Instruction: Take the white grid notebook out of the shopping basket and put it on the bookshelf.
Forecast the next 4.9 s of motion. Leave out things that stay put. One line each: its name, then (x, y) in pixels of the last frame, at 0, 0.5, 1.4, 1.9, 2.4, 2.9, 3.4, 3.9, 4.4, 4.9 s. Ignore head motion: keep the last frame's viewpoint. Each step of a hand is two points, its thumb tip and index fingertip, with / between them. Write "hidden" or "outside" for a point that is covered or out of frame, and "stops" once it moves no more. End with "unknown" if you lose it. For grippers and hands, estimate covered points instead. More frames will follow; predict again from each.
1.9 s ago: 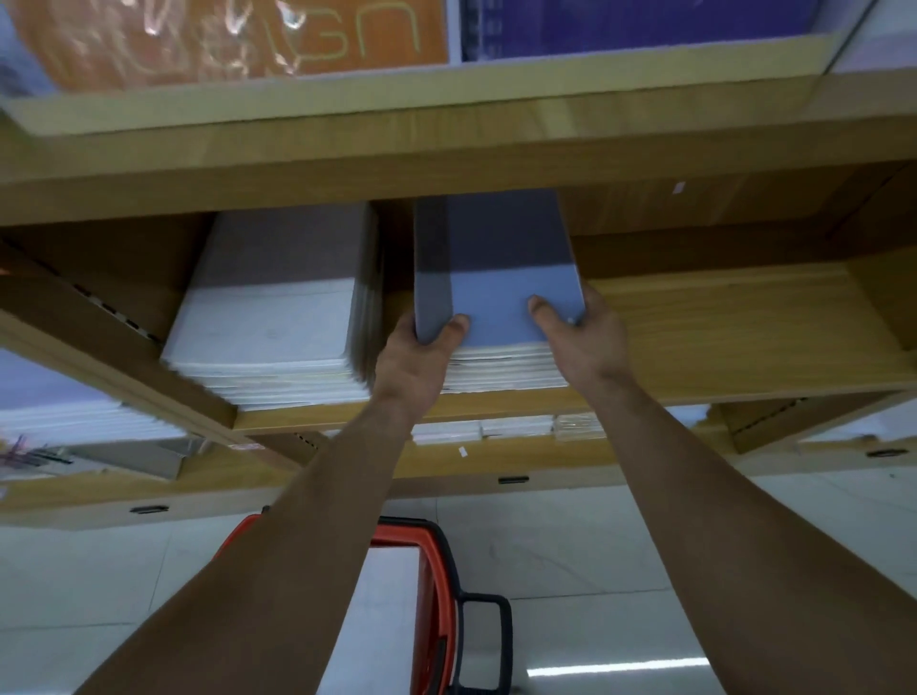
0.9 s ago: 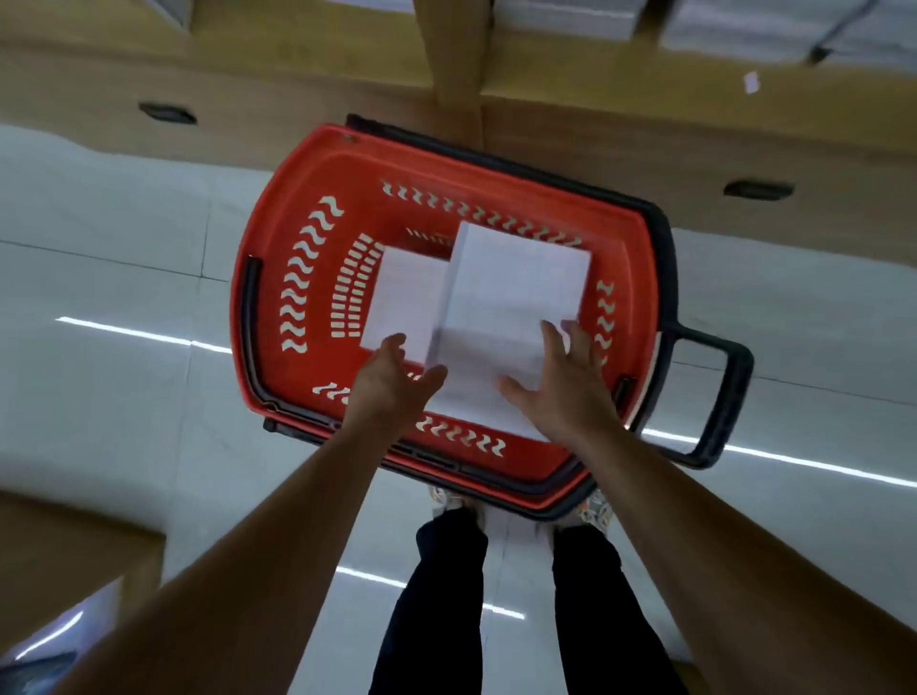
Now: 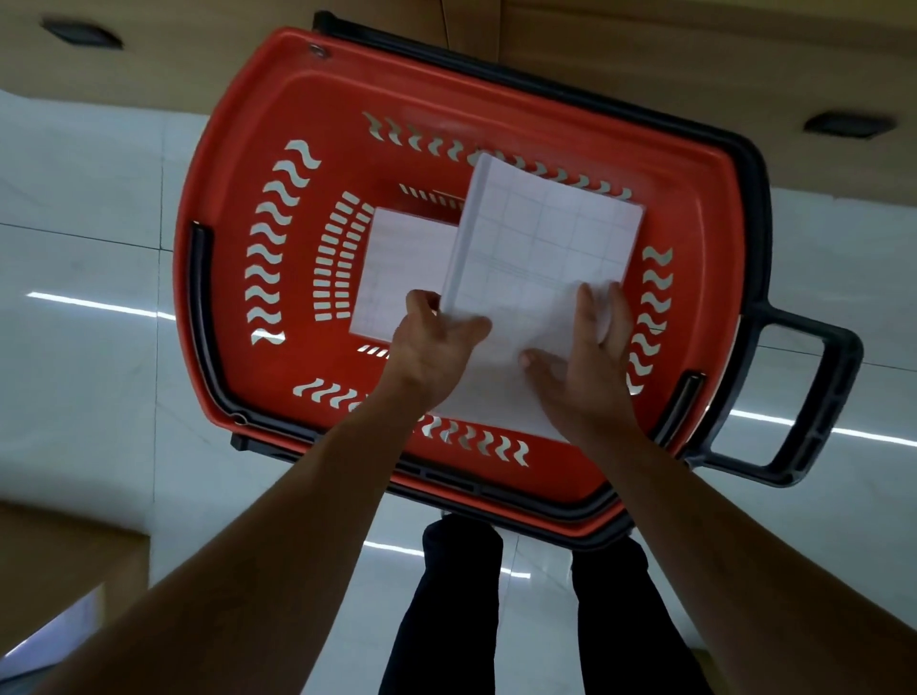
white grid notebook: (533, 294) (508, 329) (514, 332) (629, 263) hidden hidden hidden hidden hidden hidden
left hand: (485, 315)/(449, 301) (474, 330)/(460, 355) (480, 345)/(445, 325) (549, 304)/(486, 251) unknown
right hand: (519, 349)/(585, 281) (538, 356)/(611, 336) (549, 333)/(585, 323) (787, 293)/(788, 261) unknown

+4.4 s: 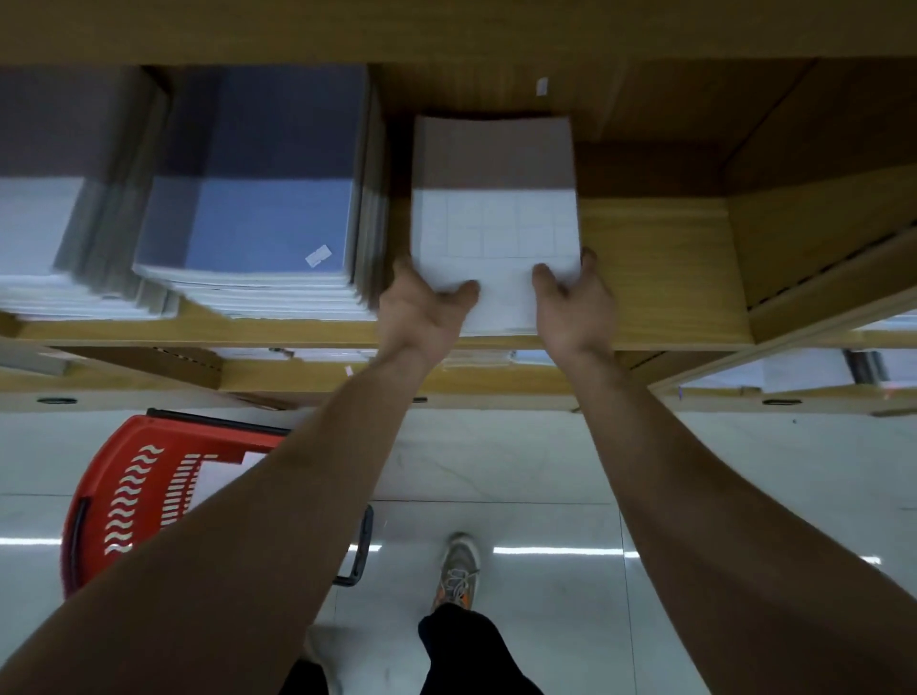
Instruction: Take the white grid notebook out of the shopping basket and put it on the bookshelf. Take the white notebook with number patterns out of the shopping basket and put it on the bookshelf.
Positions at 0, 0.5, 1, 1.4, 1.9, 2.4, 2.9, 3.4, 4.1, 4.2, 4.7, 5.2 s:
white grid notebook: (496, 225) (497, 211) (500, 207) (499, 234) stops
white notebook with numbers and moon print: (254, 461) (254, 461) (254, 461) (254, 461) (254, 461) (254, 461) (254, 461) (257, 511) (253, 507) (250, 506) (238, 510) (205, 517)
left hand: (470, 276)/(423, 265) (468, 268)/(425, 253) (455, 324)/(421, 283) (216, 553)/(200, 500) (20, 605)/(27, 542) (172, 547)/(168, 515) (237, 511)/(229, 494) (254, 516)/(238, 503) (248, 504)/(246, 489) (243, 503)/(243, 487) (226, 509)/(227, 498) (195, 516)/(190, 502)
right hand: (538, 260)/(557, 256) (546, 252)/(579, 225) (527, 312)/(581, 287) (370, 511)/(422, 441) (136, 575)/(189, 510) (238, 552)/(270, 513) (270, 510)/(308, 483) (269, 508)/(304, 481) (271, 509)/(305, 485) (266, 507)/(306, 490) (255, 516)/(290, 489) (226, 518)/(262, 486)

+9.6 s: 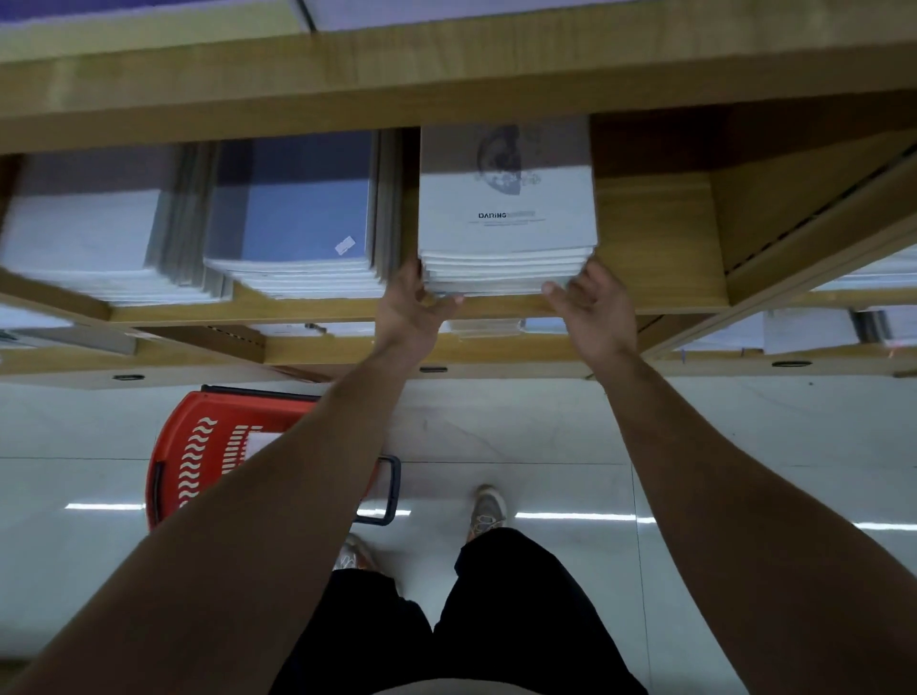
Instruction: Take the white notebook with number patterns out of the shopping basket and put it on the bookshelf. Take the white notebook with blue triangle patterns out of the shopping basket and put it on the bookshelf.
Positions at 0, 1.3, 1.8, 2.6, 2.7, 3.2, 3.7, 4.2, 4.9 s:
white notebook with blue triangle: (262, 443) (262, 443) (262, 443) (262, 443) (262, 443) (262, 443) (277, 469) (278, 467) (260, 476)
left hand: (466, 299)/(440, 270) (439, 282)/(416, 266) (188, 476)/(192, 475) (99, 529)/(108, 516) (142, 522)/(141, 522) (288, 485)/(267, 504) (295, 472)/(285, 496) (284, 477)/(274, 499) (249, 480)/(233, 487)
right hand: (543, 288)/(556, 260) (528, 278)/(584, 248) (343, 449)/(392, 398) (152, 504)/(185, 458) (169, 493)/(194, 451) (303, 461)/(298, 439) (293, 460)/(294, 433) (289, 457)/(296, 432) (273, 463)/(293, 448)

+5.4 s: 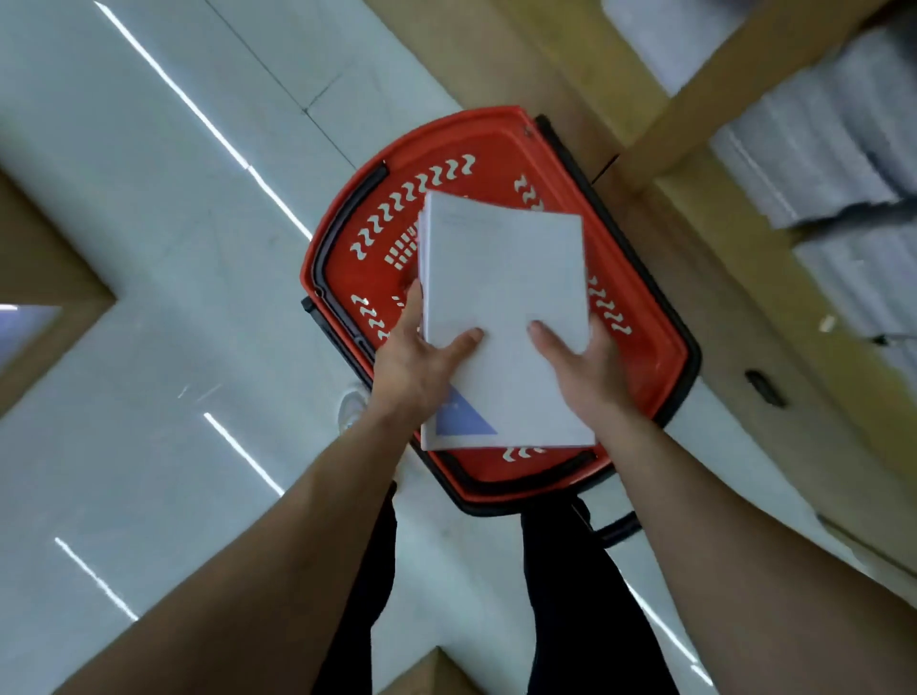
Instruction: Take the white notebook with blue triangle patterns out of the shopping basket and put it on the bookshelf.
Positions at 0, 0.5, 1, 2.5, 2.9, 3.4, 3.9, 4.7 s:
white notebook with blue triangle: (506, 324) (829, 538) hidden outside outside outside outside hidden
left hand: (482, 325)/(438, 274) outside/(783, 498) unknown
right hand: (530, 329)/(552, 317) outside unknown

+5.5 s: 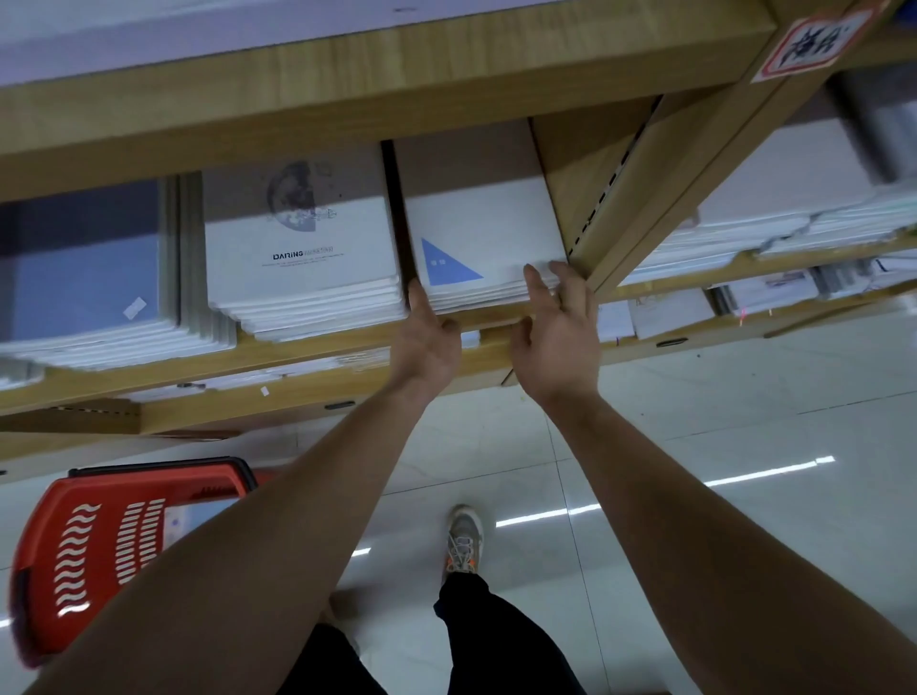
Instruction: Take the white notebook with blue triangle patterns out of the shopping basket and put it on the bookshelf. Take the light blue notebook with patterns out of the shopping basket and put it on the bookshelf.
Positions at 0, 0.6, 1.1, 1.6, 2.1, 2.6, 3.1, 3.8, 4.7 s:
white notebook with blue triangle: (480, 209) (480, 228) (480, 228) hidden hidden hidden hidden hidden hidden
light blue notebook with beach pattern: (195, 522) (195, 522) (195, 522) (195, 522) (195, 522) (195, 522) (208, 539) (213, 538) (187, 543)
left hand: (446, 317)/(423, 281) (366, 424)/(350, 388) outside outside (140, 597)/(120, 604) (221, 546)/(189, 570) (219, 541)/(219, 563) (224, 538)/(226, 560) (195, 550)/(200, 570)
right hand: (522, 316)/(533, 272) (430, 386)/(442, 337) (84, 605)/(118, 538) outside (158, 545)/(163, 522) (223, 519)/(215, 494) (225, 531)/(222, 494) (211, 540)/(238, 506) (199, 535)/(202, 515)

